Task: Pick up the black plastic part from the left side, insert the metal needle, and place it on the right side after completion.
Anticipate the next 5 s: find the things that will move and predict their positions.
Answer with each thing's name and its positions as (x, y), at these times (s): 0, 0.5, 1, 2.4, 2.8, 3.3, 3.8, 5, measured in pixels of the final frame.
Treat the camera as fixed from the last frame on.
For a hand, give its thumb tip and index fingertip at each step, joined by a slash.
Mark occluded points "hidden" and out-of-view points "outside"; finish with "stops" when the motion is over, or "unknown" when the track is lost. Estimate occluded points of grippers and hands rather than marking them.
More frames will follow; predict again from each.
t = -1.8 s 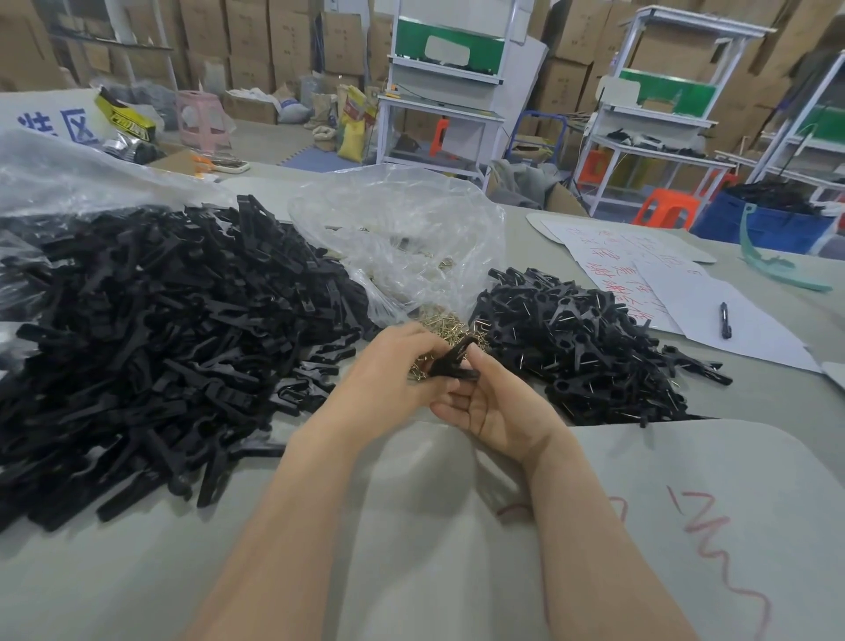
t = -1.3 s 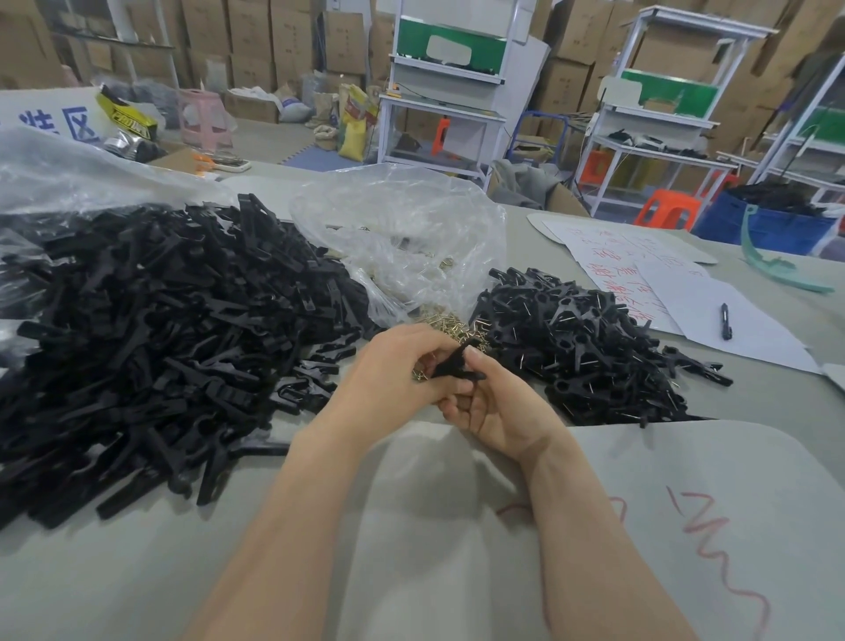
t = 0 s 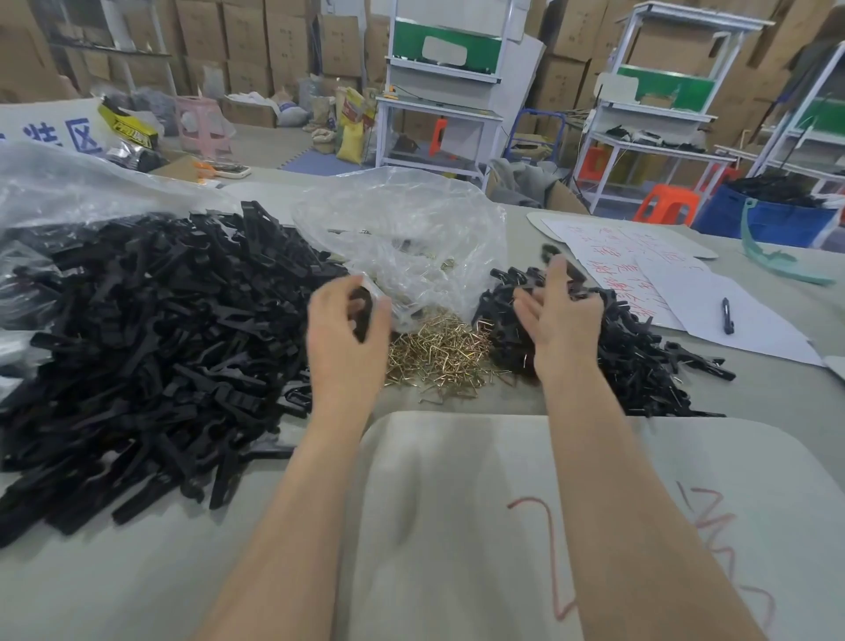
black plastic clip: hidden hidden hidden (430, 328) (402, 311) (441, 331) (428, 326) (434, 338)
left hand: (385, 297)/(365, 272) (231, 306)/(253, 287) (261, 301)/(271, 284) (426, 337)/(424, 332) (399, 322)/(395, 311) (429, 337)/(438, 336) (413, 330)/(422, 316) (427, 333)/(425, 319)
right hand: (545, 258)/(578, 282) (319, 375)/(310, 343) (325, 360)/(331, 335) (428, 362)/(426, 356) (454, 323)/(460, 320) (448, 332)/(426, 348) (439, 339)/(429, 318) (444, 332)/(433, 329)

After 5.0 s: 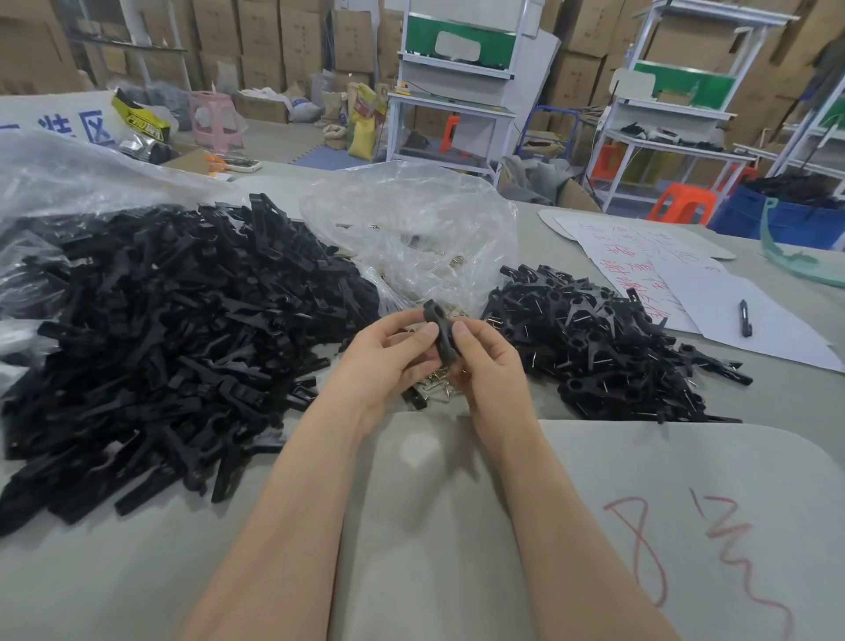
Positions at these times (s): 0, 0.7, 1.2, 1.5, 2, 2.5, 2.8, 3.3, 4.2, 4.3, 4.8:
black plastic clip: (441, 334) (308, 290) (349, 278) (398, 302) (392, 305) (415, 309) (440, 317) (434, 329) (457, 349) stops
metal wire spring: hidden hidden hidden hidden (469, 322) (463, 340) (465, 332) (482, 325) (481, 333) (483, 332) (487, 325)
left hand: (434, 329)/(433, 314) (300, 272)/(312, 273) (340, 281)/(346, 285) (396, 308)/(404, 314) (389, 310)/(402, 313) (410, 316)/(416, 319) (435, 324)/(455, 324) (439, 340)/(431, 327) (454, 363)/(457, 340) (456, 361)/(456, 337) (456, 355)/(459, 332)
right hand: (451, 328)/(440, 325) (415, 370)/(414, 369) (411, 339)/(401, 331) (445, 364)/(455, 346) (467, 313)/(456, 331) (470, 345)/(461, 319) (460, 327)/(450, 303) (494, 319)/(480, 312) (480, 337)/(487, 324) (483, 339)/(489, 327) (483, 330)/(497, 325)

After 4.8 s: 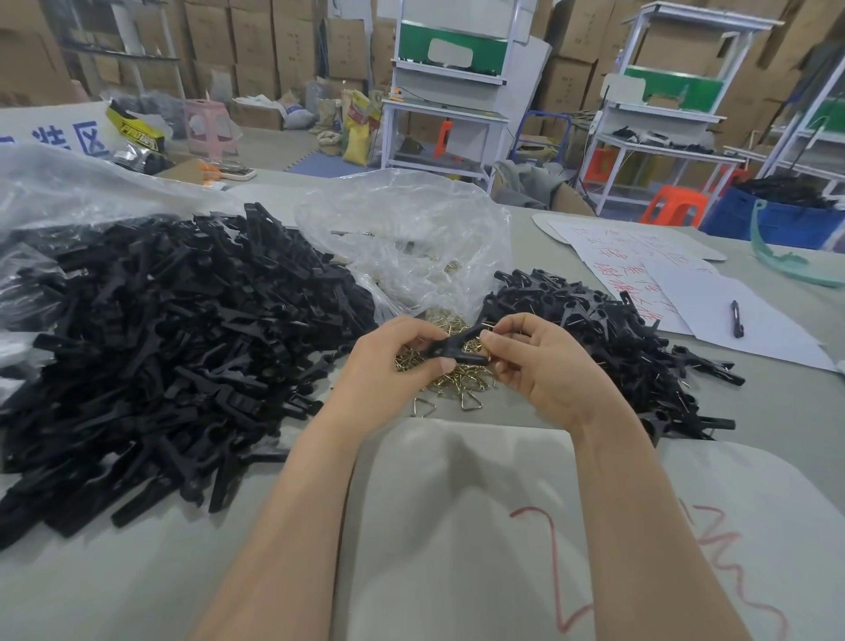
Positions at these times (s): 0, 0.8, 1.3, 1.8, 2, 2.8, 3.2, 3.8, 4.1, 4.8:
black plastic clip: (452, 349) (465, 363) (461, 371) (467, 314) hidden hidden hidden hidden hidden hidden
black plastic clip: hidden hidden hidden hidden hidden (392, 352) (417, 321) (445, 345) (441, 351) (433, 337)
metal wire spring: (482, 332) (480, 351) hidden hidden hidden hidden hidden hidden hidden hidden
left hand: (451, 362)/(453, 339) (471, 378)/(463, 360) (471, 384)/(476, 361) (449, 349)/(438, 313) (317, 304)/(322, 286) (347, 363)/(354, 356) (363, 318)/(365, 319) (413, 353)/(433, 348) (422, 341)/(430, 331) (430, 341)/(417, 315)
right hand: (477, 337)/(492, 331) (479, 339)/(423, 370) (468, 352)/(434, 376) (472, 303)/(475, 311) (502, 288)/(571, 277) (401, 334)/(400, 328) (416, 319)/(416, 313) (454, 341)/(460, 340) (445, 347)/(444, 338) (446, 344)/(441, 328)

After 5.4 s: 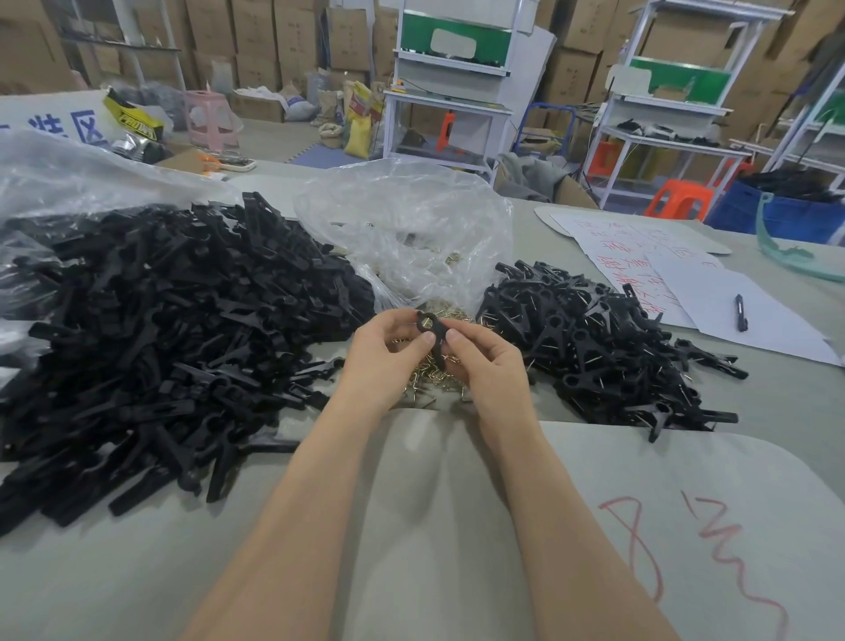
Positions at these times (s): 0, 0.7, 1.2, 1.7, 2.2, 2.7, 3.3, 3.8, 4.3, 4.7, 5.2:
black plastic clip: (433, 330) (386, 287) (398, 302) (448, 332) (450, 337) (451, 346) (470, 362) (466, 369) (471, 318) hidden hidden
metal wire spring: hidden (407, 393) (437, 351) (468, 323) (469, 330) (468, 342) hidden hidden hidden hidden hidden
left hand: (431, 334)/(430, 312) (377, 294)/(381, 293) (391, 309)/(399, 309) (443, 345)/(449, 323) (447, 347)/(451, 325) (450, 358)/(454, 335) (479, 376)/(475, 353) (477, 380)/(467, 360) (454, 354)/(442, 322) (257, 293)/(272, 276) (237, 293)/(245, 271)
right hand: (447, 335)/(435, 320) (396, 390)/(416, 380) (437, 350)/(436, 351) (474, 312)/(471, 315) (472, 321)/(472, 325) (468, 338)/(472, 341) (473, 337)/(429, 364) (461, 343)/(430, 364) (476, 303)/(479, 329) (360, 355)/(358, 328) (327, 340)/(326, 324)

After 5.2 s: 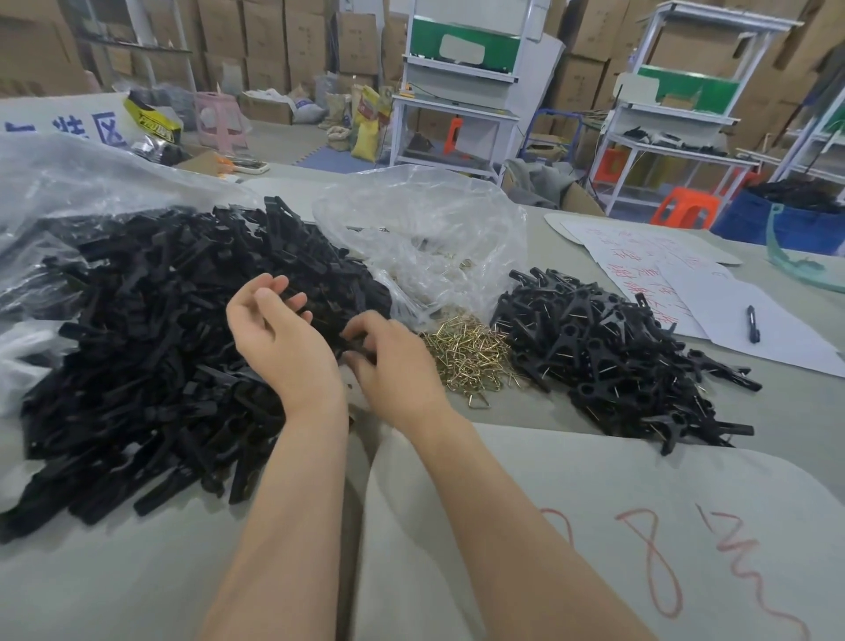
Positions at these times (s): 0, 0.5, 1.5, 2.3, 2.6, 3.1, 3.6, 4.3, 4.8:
black plastic clip: (354, 346) (430, 345) (437, 337) (441, 342) (445, 343) (447, 341) (460, 327) (383, 313) (404, 330)
left hand: (260, 298)/(269, 276) (353, 302)/(354, 293) (434, 344)/(436, 346) (436, 350)/(439, 344) (437, 351)/(446, 341) (437, 349)/(447, 336) (456, 335)/(462, 334) (377, 297)/(390, 311) (402, 310)/(409, 318)
right hand: (345, 345)/(344, 329) (412, 351)/(409, 335) (456, 351)/(446, 324) (453, 349)/(454, 337) (455, 349)/(455, 324) (456, 345)/(457, 328) (453, 341)/(465, 334) (424, 379)/(429, 358) (460, 341)/(456, 350)

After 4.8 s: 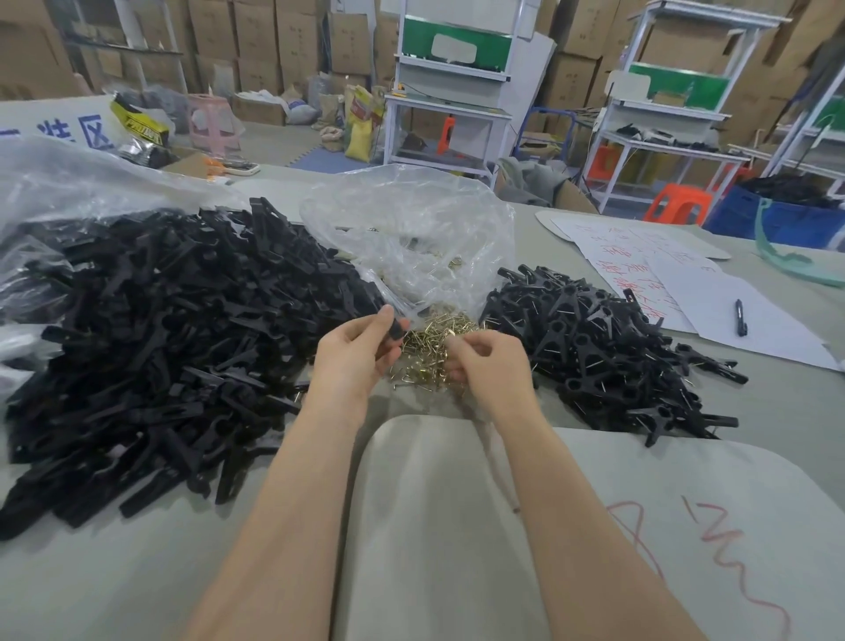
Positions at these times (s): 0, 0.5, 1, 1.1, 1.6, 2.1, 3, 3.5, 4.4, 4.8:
black plastic clip: (392, 328) (425, 338) (436, 340) (436, 340) (442, 344) (468, 346) (470, 352) hidden hidden hidden
black plastic clip: hidden hidden hidden hidden hidden hidden hidden hidden (345, 346) (424, 328)
metal wire spring: (448, 334) (468, 321) (453, 327) (456, 327) (461, 332) (476, 337) hidden hidden hidden hidden
left hand: (389, 308)/(396, 315) (429, 348)/(431, 334) (435, 354)/(440, 329) (436, 354)/(441, 331) (441, 356)/(443, 335) (471, 364)/(483, 344) (471, 366)/(467, 354) (367, 292)/(362, 278) (281, 305)/(281, 289) (424, 327)/(430, 337)
right hand: (449, 337)/(444, 347) (475, 317)/(472, 313) (452, 321)/(456, 326) (458, 320)/(461, 327) (463, 325)/(462, 332) (471, 317)/(452, 349) (471, 335)/(438, 367) (548, 276)/(610, 282) (341, 337)/(343, 327) (428, 331)/(417, 332)

